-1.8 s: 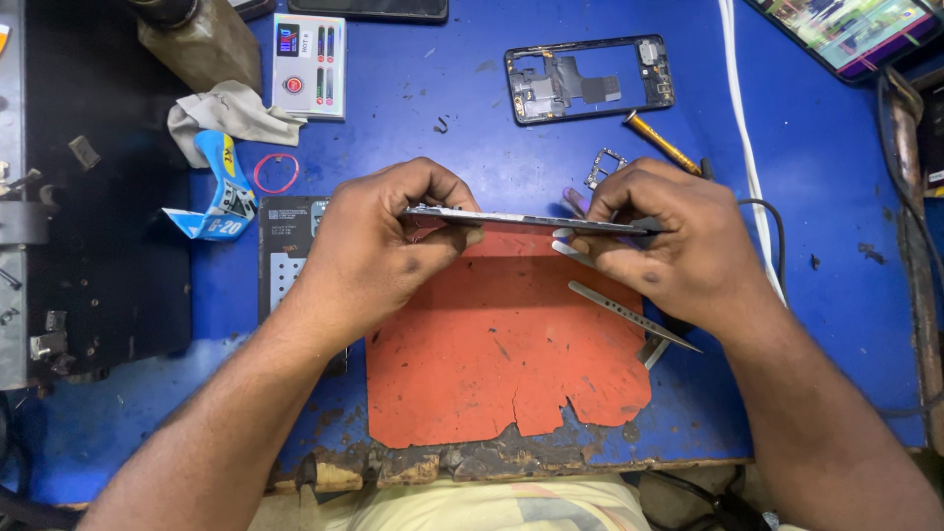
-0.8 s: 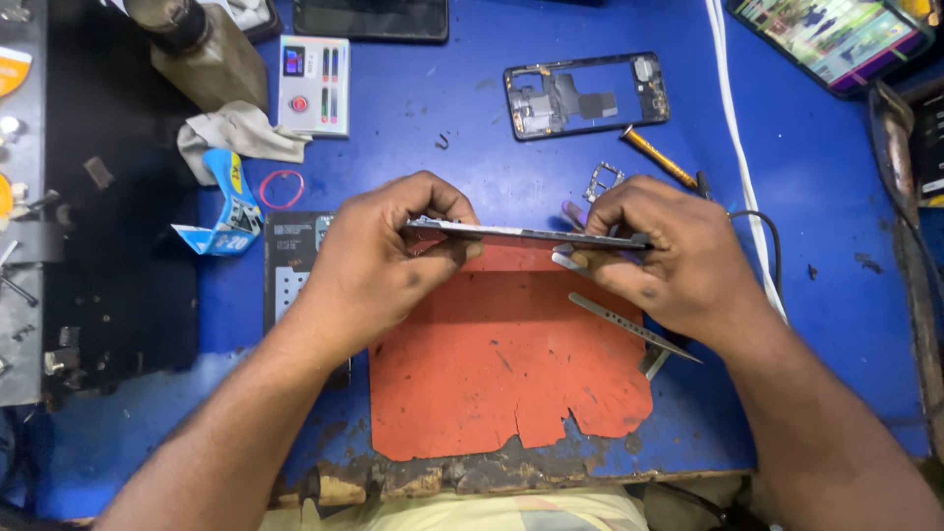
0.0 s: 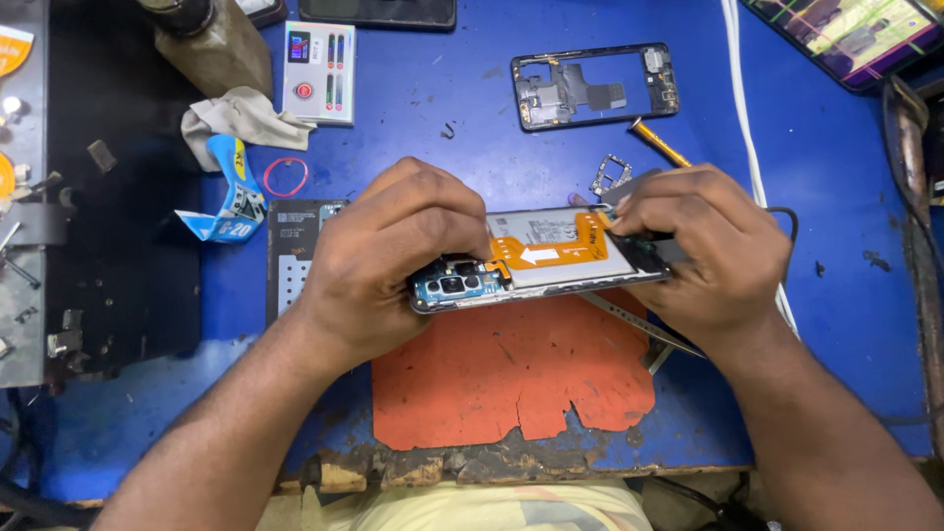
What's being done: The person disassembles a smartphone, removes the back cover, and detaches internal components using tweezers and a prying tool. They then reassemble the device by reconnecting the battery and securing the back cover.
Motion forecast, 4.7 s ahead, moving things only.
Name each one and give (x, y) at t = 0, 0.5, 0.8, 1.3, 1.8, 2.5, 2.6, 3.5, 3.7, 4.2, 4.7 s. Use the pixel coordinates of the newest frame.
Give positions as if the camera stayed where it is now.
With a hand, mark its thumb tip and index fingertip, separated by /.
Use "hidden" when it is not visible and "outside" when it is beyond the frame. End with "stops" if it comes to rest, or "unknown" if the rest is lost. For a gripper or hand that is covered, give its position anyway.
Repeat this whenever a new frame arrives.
opened smartphone: (538, 258) (537, 266) (535, 269) (536, 269) (528, 243) (516, 236) stops
left hand: (475, 264)/(475, 244) (482, 271)/(473, 259) (488, 283)/(472, 267) (474, 279)/(476, 262) (454, 253)/(458, 231) (472, 252)/(456, 230) stops
right hand: (585, 243)/(630, 219) (578, 255)/(636, 226) (576, 258)/(634, 229) (577, 254)/(630, 228) (583, 247)/(603, 218) (582, 263)/(577, 243) (581, 270)/(576, 248) (587, 278)/(578, 254) stops

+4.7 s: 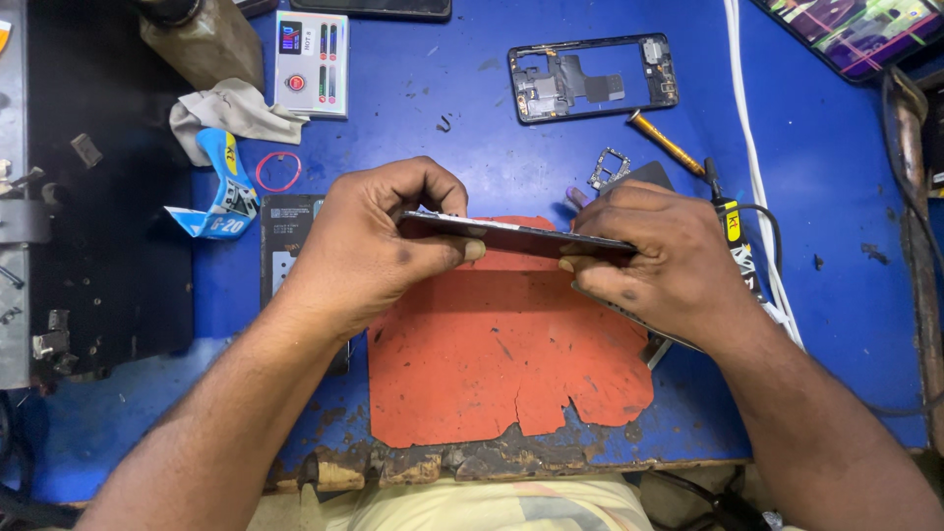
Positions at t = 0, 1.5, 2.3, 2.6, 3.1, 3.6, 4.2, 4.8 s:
opened smartphone: (516, 236) (517, 238) (517, 238) (517, 239) (517, 237) (514, 224) (509, 163) (499, 164)
left hand: (475, 251)/(458, 229) (475, 253)/(458, 229) (474, 256)/(458, 231) (475, 254)/(458, 230) (473, 253)/(457, 228) (470, 232)/(458, 193) (436, 179)/(435, 115) (474, 201)/(477, 172)
right hand: (588, 271)/(579, 253) (586, 274)/(578, 254) (586, 277)/(578, 256) (585, 275)/(577, 255) (586, 273)/(578, 255) (577, 261)/(575, 241) (596, 237)/(572, 198) (584, 244)/(549, 197)

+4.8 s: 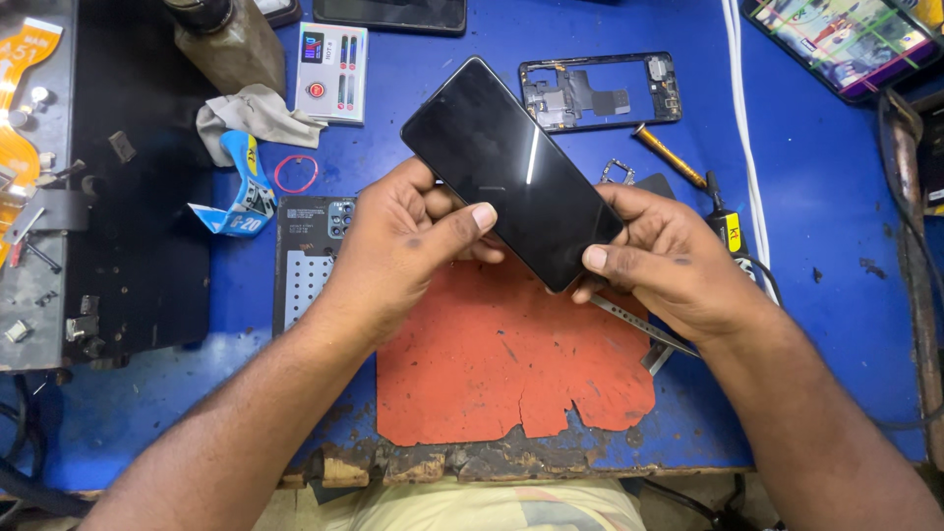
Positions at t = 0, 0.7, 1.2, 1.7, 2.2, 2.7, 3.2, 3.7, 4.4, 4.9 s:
opened smartphone: (512, 174) (510, 175) (506, 172) (547, 228) (522, 192) (504, 172) (471, 202) (441, 178) (455, 185) (456, 198)
black charging cable: (771, 280) (771, 280) (771, 280) (771, 280) (771, 280) (771, 280) (787, 296) (771, 304) (792, 311) (791, 303)
left hand: (488, 208)/(490, 182) (485, 207)/(487, 180) (481, 209)/(484, 180) (527, 273)/(538, 235) (502, 228)/(507, 185) (480, 202)/(485, 179) (528, 252)/(483, 142) (488, 227)/(478, 120) (498, 237)/(498, 134) (519, 258)/(483, 125)
right hand: (591, 252)/(558, 207) (590, 253)/(558, 213) (602, 237)/(559, 223) (614, 248)/(609, 287) (661, 164)/(604, 226) (585, 241)/(555, 212) (577, 249)/(553, 213) (571, 240)/(590, 216) (569, 250)/(600, 217) (573, 250)/(588, 208)

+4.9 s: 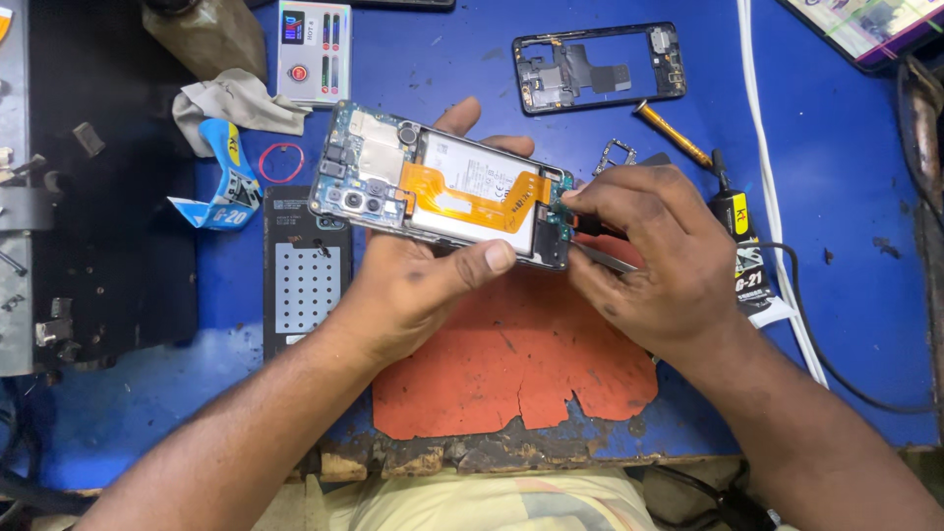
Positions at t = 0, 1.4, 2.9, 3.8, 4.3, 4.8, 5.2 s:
black charging cable: (798, 295) (783, 296) (794, 297) (796, 321) (798, 325) (796, 322) (790, 322)
left hand: (509, 251)/(470, 107) (508, 275)/(472, 123) (492, 279)/(470, 121) (488, 280)/(473, 137) (488, 283)/(474, 145) (498, 282)/(477, 157) (499, 281)/(475, 163)
right hand: (568, 239)/(583, 195) (571, 230)/(593, 189) (600, 226)/(629, 188) (597, 232)/(629, 190) (596, 235)/(628, 194) (591, 236)/(623, 202) (585, 239)/(627, 207)

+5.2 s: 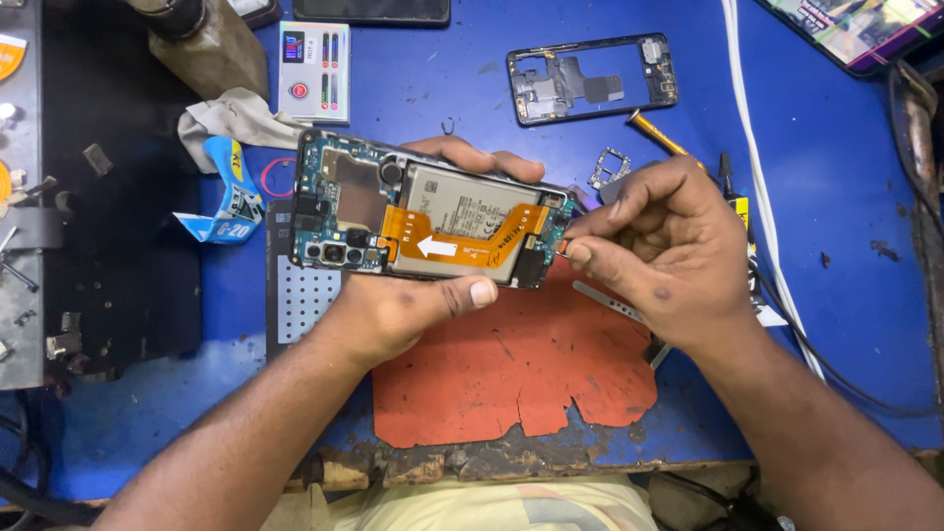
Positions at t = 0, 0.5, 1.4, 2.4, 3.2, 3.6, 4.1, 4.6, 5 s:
opened smartphone: (431, 209) (422, 198) (464, 223) (471, 248) (473, 257) (484, 267) (485, 283) (481, 270) (482, 284)
black charging cable: (794, 327) (798, 344) (784, 332) (798, 333) (603, 280) stops
left hand: (497, 289)/(472, 174) (491, 273)/(458, 134) (525, 308)/(490, 164) (538, 316)/(498, 192) (536, 315)/(509, 204) (532, 320)/(530, 218) (528, 322)/(545, 240) (518, 328)/(543, 225) (524, 326)/(550, 240)
right hand: (586, 245)/(626, 213) (614, 233)/(591, 212) (588, 245)/(598, 247) (603, 235)/(607, 253) (620, 209)/(617, 187) (627, 218)/(616, 202) (610, 233)/(624, 218) (614, 235)/(619, 216) (610, 242)/(612, 218)

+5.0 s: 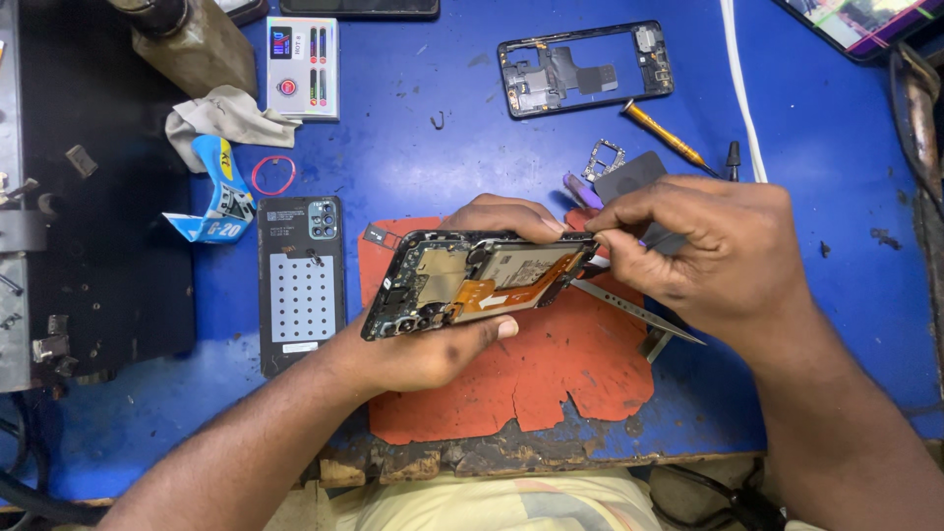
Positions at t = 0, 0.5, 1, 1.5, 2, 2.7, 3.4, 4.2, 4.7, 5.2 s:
opened smartphone: (475, 280) (478, 278) (467, 226) (449, 209) (479, 131) (406, 111) (418, 144) (428, 150) stops
black charging cable: (592, 270) (592, 270) (592, 270) (767, 335) (781, 344) (769, 352) (801, 354) (784, 350) stops
left hand: (518, 321)/(542, 235) (521, 329)/(549, 239) (516, 318)/(508, 173) (511, 293)/(478, 147) (509, 253)/(495, 180) (466, 197)/(440, 146) (490, 230)/(483, 183) stops
right hand: (602, 236)/(605, 212) (593, 239)/(610, 223) (623, 192)/(629, 184) (573, 247)/(544, 218) (551, 239)/(553, 206) (547, 232)/(533, 210) (524, 252)/(534, 226) (528, 252)/(545, 238) stops

